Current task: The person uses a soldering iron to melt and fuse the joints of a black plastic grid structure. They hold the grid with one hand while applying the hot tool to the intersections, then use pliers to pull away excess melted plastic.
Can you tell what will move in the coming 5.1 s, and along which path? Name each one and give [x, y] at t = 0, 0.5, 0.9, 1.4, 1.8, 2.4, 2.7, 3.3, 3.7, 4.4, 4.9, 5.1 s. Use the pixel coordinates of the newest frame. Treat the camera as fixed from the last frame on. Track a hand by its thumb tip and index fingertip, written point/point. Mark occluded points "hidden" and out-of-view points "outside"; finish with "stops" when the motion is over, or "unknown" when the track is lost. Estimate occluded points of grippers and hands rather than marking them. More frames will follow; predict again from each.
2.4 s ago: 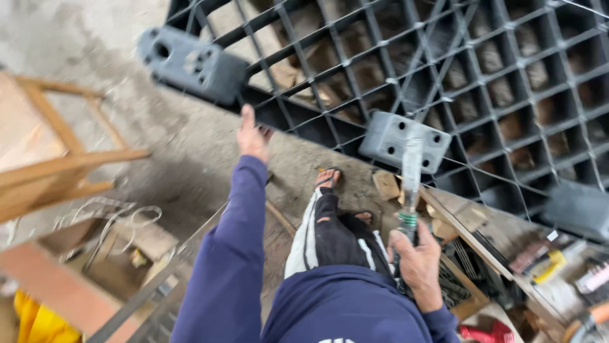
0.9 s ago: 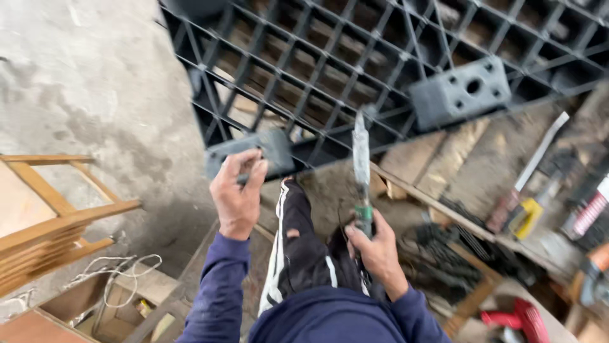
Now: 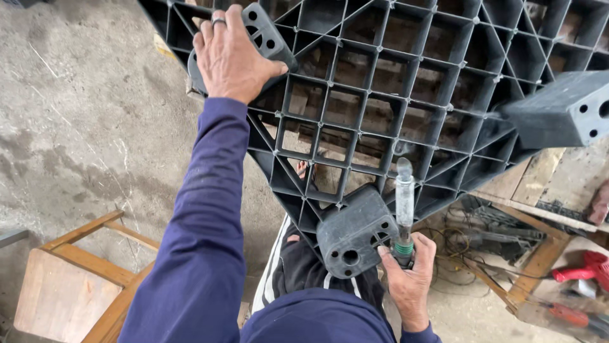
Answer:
black plastic grid pallet: [381, 100] [303, 95] [278, 99] [347, 143] [408, 173] [368, 121] [352, 108] [424, 125] [424, 116] [405, 150] stops
green-handled soldering iron: [403, 233] [435, 237] [455, 253] [451, 273] [473, 261] [494, 164] [500, 138] [486, 272] [467, 248] [461, 240] stops
left hand: [284, 66]/[237, 9] [257, 134]/[192, 102] [267, 171]/[222, 145] [361, 248]/[363, 207] [371, 232]/[376, 198] [377, 175]/[372, 141] [374, 160]/[366, 122] [415, 217]/[423, 200] [397, 204]/[390, 195] [416, 226]/[414, 211] [414, 214]/[414, 209] [413, 214]/[414, 209]
right hand: [381, 250]/[404, 236] [416, 263]/[437, 241] [440, 272]/[462, 254] [438, 287]/[466, 280] [456, 277]/[489, 268] [474, 188]/[508, 182] [475, 165]/[514, 152] [456, 272]/[468, 271] [439, 255]/[450, 251] [436, 261]/[445, 253] stops

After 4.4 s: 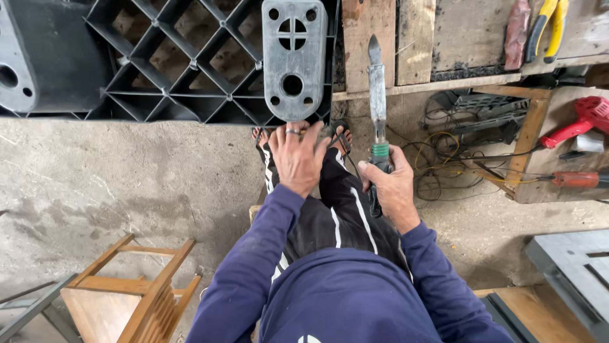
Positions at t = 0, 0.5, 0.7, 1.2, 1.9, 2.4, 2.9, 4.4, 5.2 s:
green-handled soldering iron: [380, 131] [384, 133] [385, 134] [379, 133] [377, 128] [359, 142] [373, 133] [399, 99] [449, 105]
yellow-handled pliers: [549, 21] [549, 21] [549, 21] [549, 21] [549, 21] [549, 21] [549, 21] [383, 192] [368, 192]
left hand: [327, 140]/[318, 125] [327, 129]/[323, 124] [326, 130]/[323, 124] [337, 122]/[325, 123] [321, 125]/[319, 122] [315, 141]/[314, 125] [363, 181]/[365, 156] [380, 144]/[367, 117] [410, 119]/[428, 92]
right hand: [362, 165]/[372, 153] [368, 166]/[379, 151] [369, 167]/[380, 153] [363, 164]/[373, 151] [357, 160]/[370, 146] [334, 171]/[347, 158] [395, 194]/[381, 146] [352, 218]/[344, 201] [336, 211]/[335, 197]

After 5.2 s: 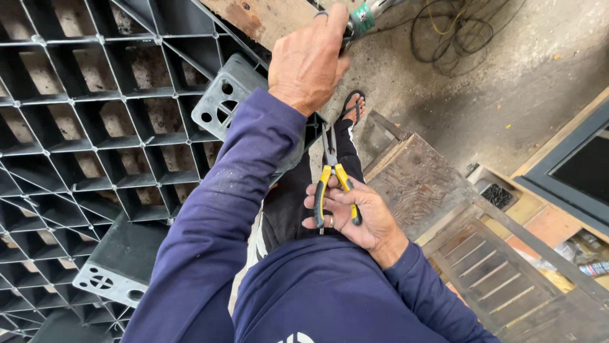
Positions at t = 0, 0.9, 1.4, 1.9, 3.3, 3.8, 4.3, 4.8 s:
green-handled soldering iron: [371, 11] [355, 15] [341, 21] [330, 26] [330, 26] [335, 20] [343, 16] outside
yellow-handled pliers: [333, 173] [336, 170] [337, 176] [334, 170] [343, 165] [336, 170] [367, 175] [386, 21]
left hand: [347, 57]/[336, 22] [338, 52]/[328, 15] [332, 49]/[322, 21] [328, 50]/[314, 26] [321, 56]/[309, 29] [321, 57]/[307, 35] [324, 59]/[312, 35] [334, 55]/[315, 44]
right hand: [337, 194]/[329, 182] [346, 173]/[331, 179] [350, 180]/[337, 188] [346, 162]/[334, 176] [354, 163]/[333, 164] [347, 187]/[329, 182] [365, 206]/[362, 189] [384, 45]/[394, 36]

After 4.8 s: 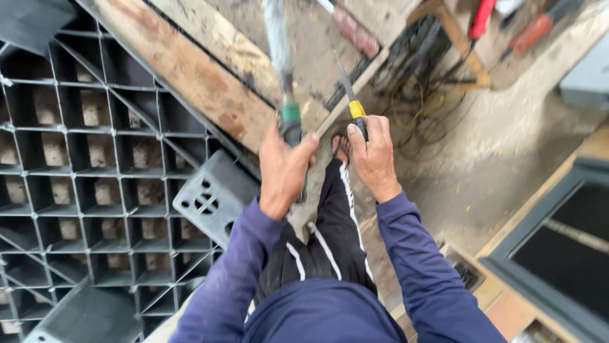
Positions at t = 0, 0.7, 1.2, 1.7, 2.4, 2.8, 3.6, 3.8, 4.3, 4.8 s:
green-handled soldering iron: [288, 95] [323, 106] [312, 131] [312, 142] [326, 176] [326, 177] [329, 177] [327, 180] [324, 184] [323, 186]
yellow-handled pliers: [355, 105] [371, 11] [371, 11] hidden hidden hidden hidden hidden hidden hidden
left hand: [313, 136]/[298, 125] [339, 143]/[312, 120] [317, 230]/[313, 215] [282, 205]/[262, 205] [285, 180]/[279, 178] [279, 175]/[276, 173] [277, 175]/[272, 170] [279, 170]/[275, 169] [278, 172]/[275, 168] [281, 172]/[279, 173]
right hand: [353, 125]/[361, 119] [335, 154]/[330, 141] [312, 170]/[311, 154] [306, 174]/[305, 156] [330, 196]/[319, 179] [330, 197]/[321, 183] [336, 195]/[328, 183] [336, 198]/[331, 189] [335, 199]/[330, 192] [335, 196]/[331, 197]

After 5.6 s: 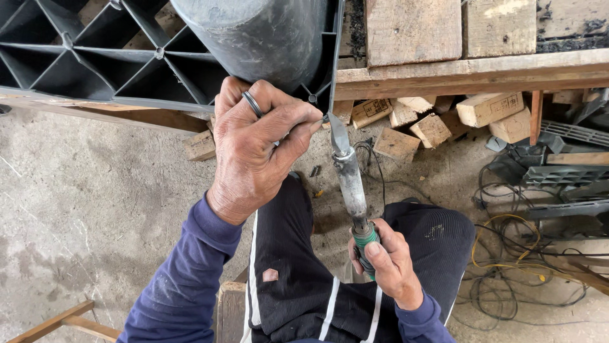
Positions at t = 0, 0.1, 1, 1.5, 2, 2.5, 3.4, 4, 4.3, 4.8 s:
green-handled soldering iron: [358, 212] [360, 213] [354, 210] [352, 203] [349, 202] [350, 203] [358, 212] [353, 210] [346, 204] [346, 204]
left hand: [319, 125]/[318, 117] [319, 125]/[317, 119] [312, 135]/[311, 126] [316, 144]/[312, 134] [310, 138]/[306, 130] [307, 136]/[302, 129] [315, 142]/[310, 132] [316, 144]/[311, 134] stops
right hand: [371, 244]/[355, 238] [371, 245]/[356, 238] [370, 240]/[353, 232] [369, 231]/[352, 219] [362, 231]/[348, 222] [368, 232]/[350, 228] [372, 236]/[352, 230] [365, 236]/[351, 227] [357, 226]/[345, 215] [355, 226]/[344, 214]

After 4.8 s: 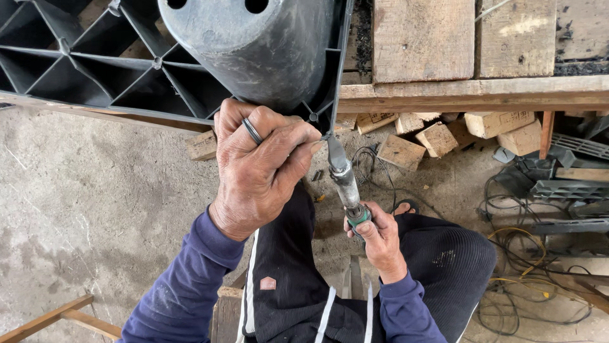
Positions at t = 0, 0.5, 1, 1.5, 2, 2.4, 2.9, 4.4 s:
green-handled soldering iron: [351, 200] [350, 200] [364, 201] [353, 205] [351, 203] [356, 202] [377, 204] [380, 202]
left hand: [320, 146]/[314, 134] [323, 145]/[315, 135] [316, 137]/[310, 128] [321, 135]/[312, 131] [324, 137]/[316, 132] [309, 126]/[308, 117] [307, 117]/[297, 106] [322, 106]/[322, 94]
right hand: [360, 223]/[349, 210] [360, 224]/[347, 211] [379, 225]/[353, 222] [371, 228]/[351, 226] [364, 227]/[348, 222] [367, 227]/[349, 221] [385, 234]/[366, 225] [371, 234]/[372, 216]

